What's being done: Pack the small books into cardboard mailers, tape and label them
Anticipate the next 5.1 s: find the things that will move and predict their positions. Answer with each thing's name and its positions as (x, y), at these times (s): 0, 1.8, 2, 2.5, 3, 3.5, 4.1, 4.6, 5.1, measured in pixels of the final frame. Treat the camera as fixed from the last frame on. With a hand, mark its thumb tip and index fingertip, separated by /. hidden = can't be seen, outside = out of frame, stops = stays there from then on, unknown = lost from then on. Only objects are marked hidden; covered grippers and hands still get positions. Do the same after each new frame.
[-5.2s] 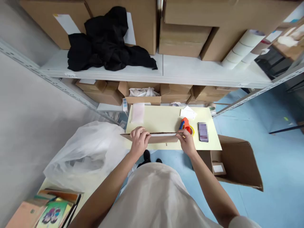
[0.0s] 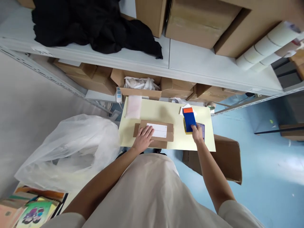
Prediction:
blue and orange tape dispenser: (190, 120) (165, 134) (165, 134) (164, 135) (167, 135) (164, 136) (167, 137) (192, 131) (190, 127)
left hand: (152, 140)/(155, 130) (154, 129)/(153, 130) (148, 125)/(153, 128) (139, 127)/(139, 128) (135, 128)/(133, 130) (144, 134)/(143, 132) (149, 148)/(152, 124) (142, 140)/(146, 119) (167, 143)/(166, 122)
right hand: (191, 124)/(189, 126) (172, 128)/(177, 133) (172, 129)/(178, 133) (169, 130)/(176, 133) (172, 130)/(178, 135) (171, 133)/(177, 137) (171, 133)/(177, 137) (189, 130)/(196, 133) (184, 130)/(189, 132)

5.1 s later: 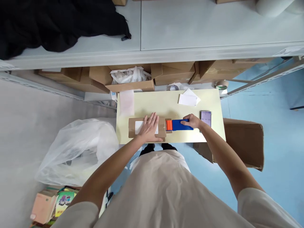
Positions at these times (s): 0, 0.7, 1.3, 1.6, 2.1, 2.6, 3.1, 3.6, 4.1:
small brown cardboard mailer box: (148, 129) (153, 128) (148, 132) (143, 137) (140, 139) (146, 132) stops
blue and orange tape dispenser: (180, 125) (185, 127) (184, 121) (186, 124) stops
left hand: (161, 140)/(158, 117) (167, 137)/(171, 127) (167, 136)/(172, 122) (143, 132)/(139, 118) (133, 133)/(131, 121) (135, 126)/(139, 119) (134, 136)/(136, 135) (128, 122)/(129, 115) (145, 136)/(136, 120)
right hand: (181, 123)/(187, 125) (183, 125)/(189, 126) (184, 123)/(187, 124) (181, 132)/(185, 124) (163, 130)/(165, 122) (169, 124)/(169, 119) (172, 137)/(172, 131) (178, 126)/(182, 118) (162, 137)/(173, 125)

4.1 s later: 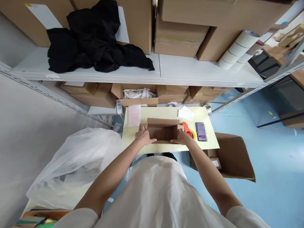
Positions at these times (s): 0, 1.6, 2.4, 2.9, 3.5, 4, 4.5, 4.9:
pale pink wrapped book: (134, 115) hidden (159, 122) (159, 130) (156, 129) (156, 129) (156, 129) hidden
right hand: (170, 141)/(177, 132) (166, 142)/(177, 126) (166, 141)/(177, 126) (167, 142)/(176, 127) (178, 130)/(182, 123) (175, 142)/(168, 133) (172, 132)/(176, 116) (171, 133)/(169, 125)

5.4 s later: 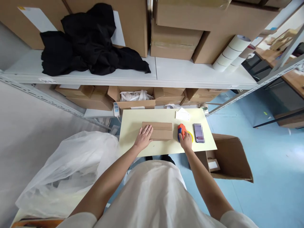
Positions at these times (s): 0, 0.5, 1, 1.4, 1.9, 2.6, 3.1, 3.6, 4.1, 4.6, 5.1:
small brown cardboard mailer box: (157, 131) (156, 135) (156, 138) (154, 139) (154, 139) (154, 139) (156, 137) (158, 132) (159, 130) (157, 133) (156, 134)
blue and orange tape dispenser: (183, 132) (176, 131) (165, 130) (166, 131) (170, 133) (168, 134) (169, 134) (183, 132) (183, 131) (181, 132) (185, 129)
left hand: (152, 139)/(154, 128) (151, 142)/(154, 132) (152, 144)/(153, 133) (152, 129)/(154, 132) (136, 131)/(135, 135) (140, 136)/(137, 130) (148, 147)/(150, 126) (150, 145)/(151, 125) (174, 142)/(172, 126) (174, 143)/(173, 135) (172, 140)/(175, 129)

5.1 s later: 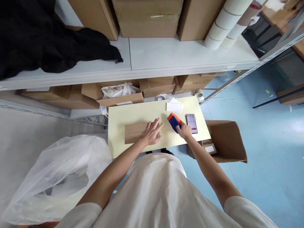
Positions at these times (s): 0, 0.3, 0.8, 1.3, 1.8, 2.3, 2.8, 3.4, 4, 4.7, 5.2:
small brown cardboard mailer box: (142, 133) (143, 133) (142, 132) (141, 128) (142, 126) (141, 128) (141, 128) (141, 128) (141, 128) (141, 128) (138, 128)
blue and orange tape dispenser: (175, 122) (177, 127) (176, 128) (176, 128) (176, 128) (176, 128) (177, 127) (170, 128) (173, 132) (160, 143) (159, 143)
left hand: (161, 137)/(163, 124) (141, 133)/(137, 122) (134, 144)/(126, 130) (128, 128)/(128, 125) (128, 126)/(124, 122) (158, 117)/(157, 113) (158, 117)/(159, 115) (167, 114)/(166, 110) (169, 119)/(166, 119) (154, 126)/(152, 124) (152, 125)/(155, 121)
right hand: (177, 124)/(179, 126) (174, 133)/(175, 130) (158, 142)/(161, 126) (154, 123)/(156, 122) (155, 125)/(156, 121) (173, 113)/(171, 107) (173, 117)/(175, 115) (177, 134)/(175, 133) (182, 130)/(178, 137) (168, 137)/(163, 140) (166, 137)/(161, 139)

